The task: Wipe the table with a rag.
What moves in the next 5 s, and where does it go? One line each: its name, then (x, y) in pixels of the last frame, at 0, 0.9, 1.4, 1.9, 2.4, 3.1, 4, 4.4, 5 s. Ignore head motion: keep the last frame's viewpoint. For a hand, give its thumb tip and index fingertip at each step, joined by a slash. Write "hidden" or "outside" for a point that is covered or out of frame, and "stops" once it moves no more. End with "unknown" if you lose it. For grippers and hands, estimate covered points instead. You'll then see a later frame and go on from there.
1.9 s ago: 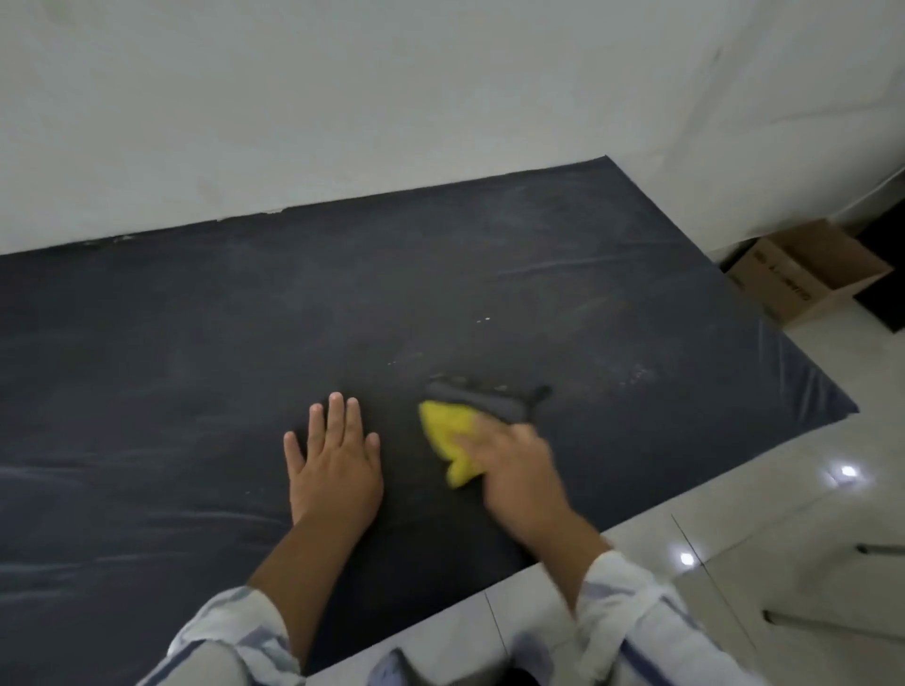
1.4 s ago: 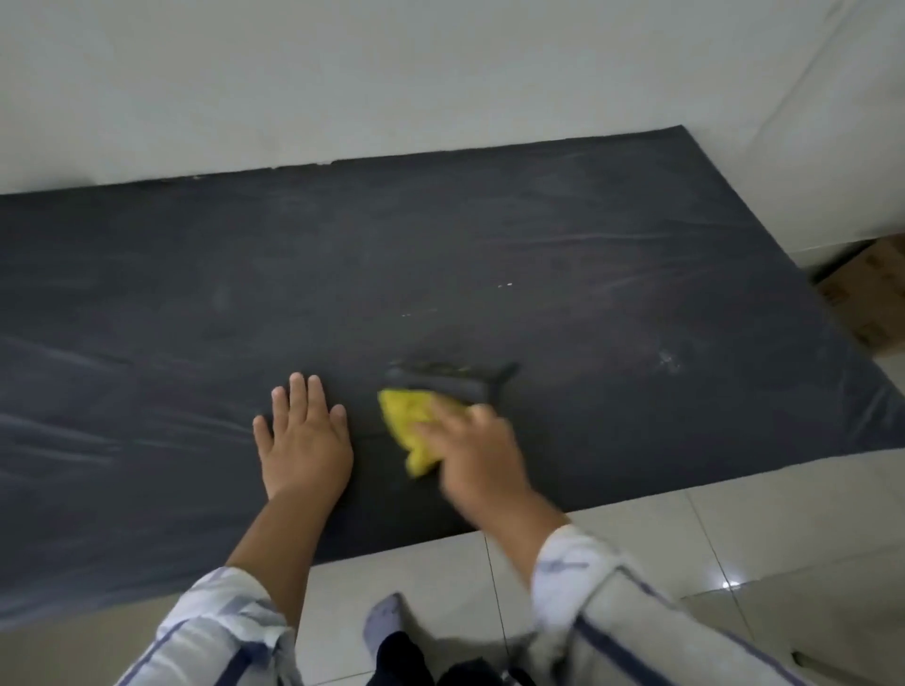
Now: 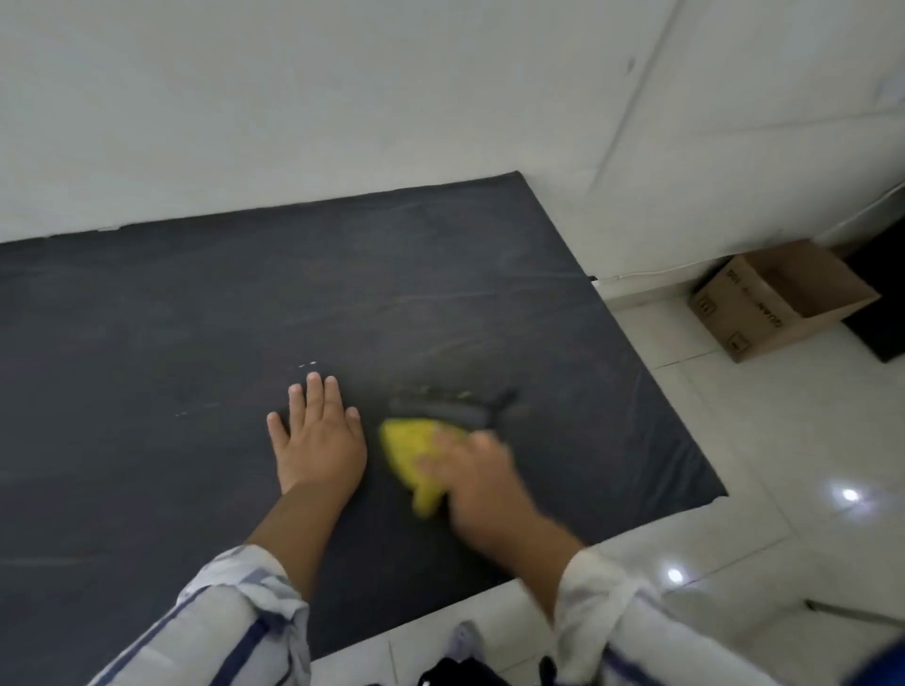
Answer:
yellow and gray rag: (431, 441) (528, 293) (503, 251) (483, 209) (433, 195) (357, 249) (425, 216) (531, 212) (473, 270)
left hand: (347, 407)/(324, 375) (334, 376)/(321, 343) (313, 334)/(291, 307) (297, 281)/(275, 262) (300, 250)/(280, 232) (307, 243)/(289, 227) (379, 244)/(362, 225) (383, 250)/(366, 231) (409, 297)/(390, 272)
right hand: (445, 481)/(419, 458) (517, 309)/(503, 296) (501, 266)/(489, 254) (487, 230)/(469, 209) (431, 207)/(417, 199) (387, 264)/(360, 262) (441, 235)/(420, 229) (529, 217)/(520, 219) (488, 303)/(466, 293)

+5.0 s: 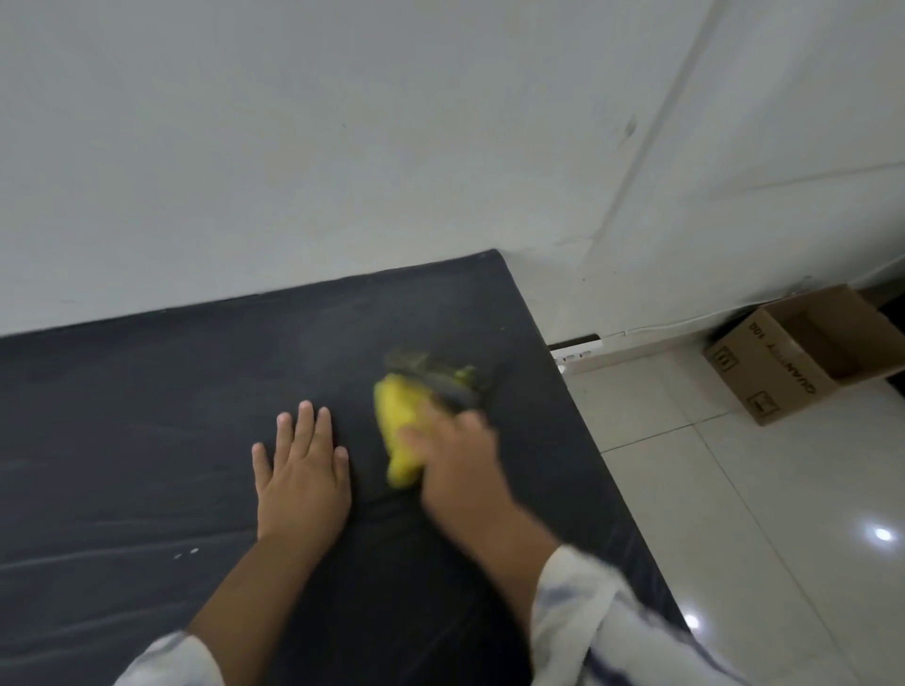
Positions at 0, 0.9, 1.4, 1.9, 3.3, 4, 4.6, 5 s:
yellow and gray rag: (417, 410) (640, 589) (691, 664) outside outside outside outside outside
left hand: (334, 442)/(315, 402) outside/(265, 615) outside outside outside outside outside outside
right hand: (434, 459)/(407, 441) (619, 633)/(586, 581) outside/(651, 647) outside/(627, 678) outside outside outside (60, 611)/(41, 594)

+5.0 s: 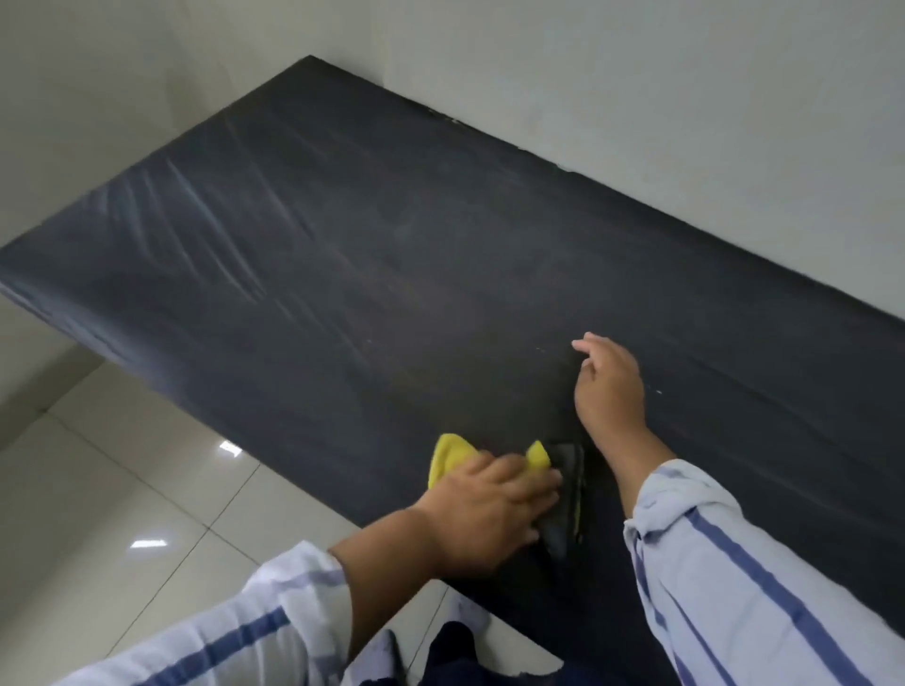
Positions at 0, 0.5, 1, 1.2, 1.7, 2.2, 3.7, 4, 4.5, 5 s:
yellow and gray rag: (509, 488) (528, 379) (653, 285) (582, 238) (428, 180) (429, 150) (220, 135) (155, 159) (137, 191) (249, 201)
left hand: (529, 524)/(546, 492) (568, 354)/(570, 327) (432, 249)/(427, 223) (418, 226)/(416, 199) (407, 204)/(404, 180) (407, 201)/(404, 182) (216, 151)/(220, 151) (151, 180)/(157, 179) (130, 212)/(136, 212) (244, 166)/(262, 166)
right hand: (597, 362)/(579, 342) (593, 342)/(579, 325) (626, 266)/(649, 263) (522, 238)/(517, 237) (437, 195)/(457, 184) (442, 166)/(451, 156) (357, 181)/(373, 170) (310, 193)/(324, 180) (275, 217)/(284, 204) (238, 157)/(255, 190)

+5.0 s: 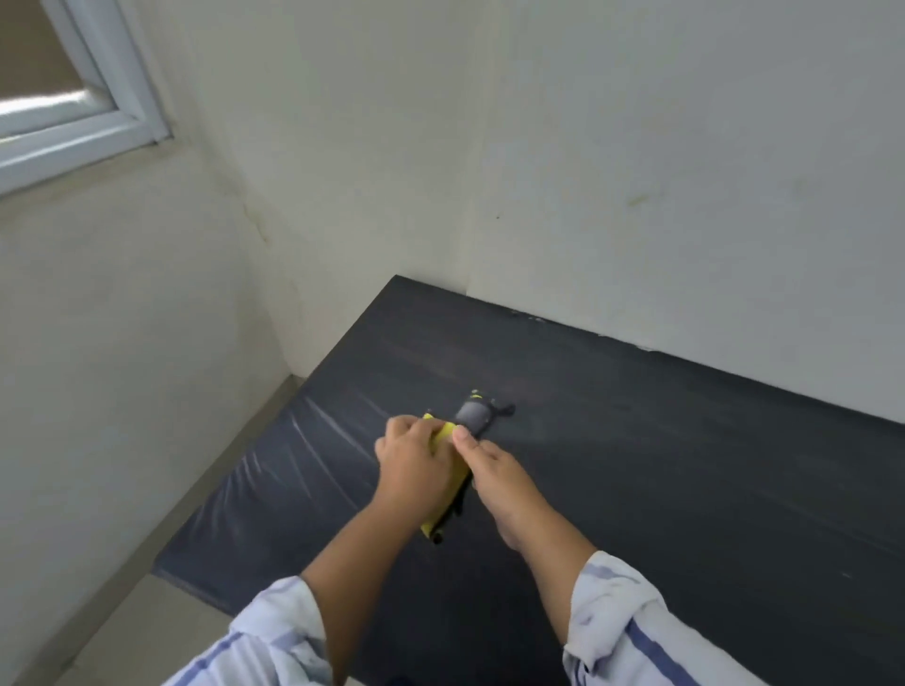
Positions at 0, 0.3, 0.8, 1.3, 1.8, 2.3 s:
yellow and gray rag: (451, 461) (614, 499) (819, 485) (791, 446) (613, 381) (433, 338)
left hand: (445, 430)/(448, 420) (560, 467)/(563, 444) (810, 415)/(794, 398) (778, 377)/(773, 381) (591, 349)/(591, 354) (409, 316)/(412, 308)
right hand: (452, 430)/(448, 446) (620, 466)/(618, 450) (862, 409)/(834, 401) (861, 381)/(845, 365) (657, 384)/(650, 344) (460, 337)/(462, 320)

